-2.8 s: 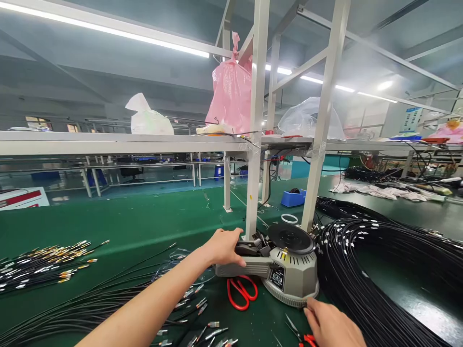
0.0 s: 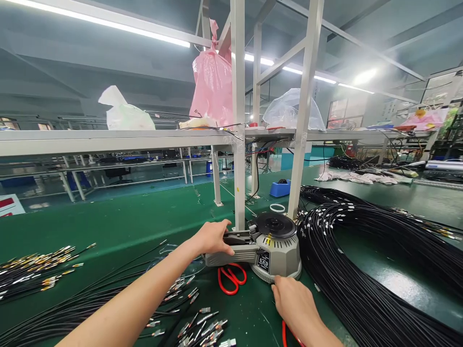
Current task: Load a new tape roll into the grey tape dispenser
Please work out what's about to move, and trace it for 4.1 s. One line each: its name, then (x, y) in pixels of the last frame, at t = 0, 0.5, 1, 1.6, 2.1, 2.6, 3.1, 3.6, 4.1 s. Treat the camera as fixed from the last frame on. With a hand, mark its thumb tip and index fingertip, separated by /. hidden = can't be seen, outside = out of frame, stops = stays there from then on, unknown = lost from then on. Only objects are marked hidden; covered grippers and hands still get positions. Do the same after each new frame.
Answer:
left hand: (232, 252)/(231, 223) (232, 252)/(230, 224) (232, 252)/(230, 223) (231, 253)/(229, 225) (232, 255)/(231, 226) (198, 232)/(204, 229) (206, 254)/(208, 246) (210, 250)/(212, 246) (211, 250)/(213, 245)
right hand: (281, 281)/(278, 289) (283, 282)/(279, 291) (283, 281)/(280, 292) (287, 280)/(284, 296) (279, 281)/(276, 297) (264, 276)/(266, 290) (220, 243)/(217, 250) (222, 244)/(216, 248) (217, 239)/(219, 248)

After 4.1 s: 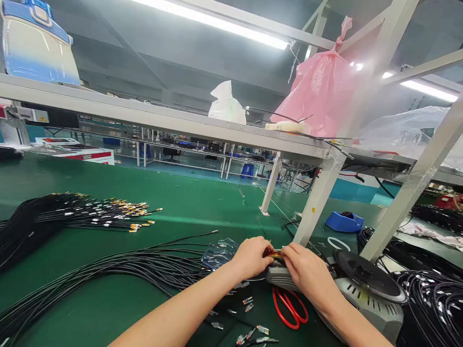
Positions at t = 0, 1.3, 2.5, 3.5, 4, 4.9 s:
amber tape roll: (276, 256) (292, 260) (278, 257) (275, 257) (275, 258) hidden
left hand: (271, 257)/(272, 252) (309, 244)/(310, 253) (280, 259)/(278, 251) (308, 262)/(306, 265) (308, 262)/(305, 266) (308, 256)/(306, 256)
right hand: (286, 250)/(283, 260) (321, 243)/(318, 252) (320, 247)/(325, 257) (347, 267)/(348, 277) (347, 263)/(347, 273) (345, 257)/(345, 267)

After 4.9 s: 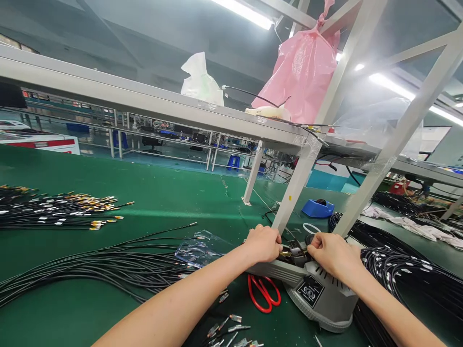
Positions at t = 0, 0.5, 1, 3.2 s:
left hand: (282, 245)/(280, 245) (277, 250)/(274, 248) (271, 244)/(268, 244) (276, 205)/(271, 173)
right hand: (314, 243)/(314, 252) (313, 244)/(312, 251) (328, 245)/(324, 250) unknown

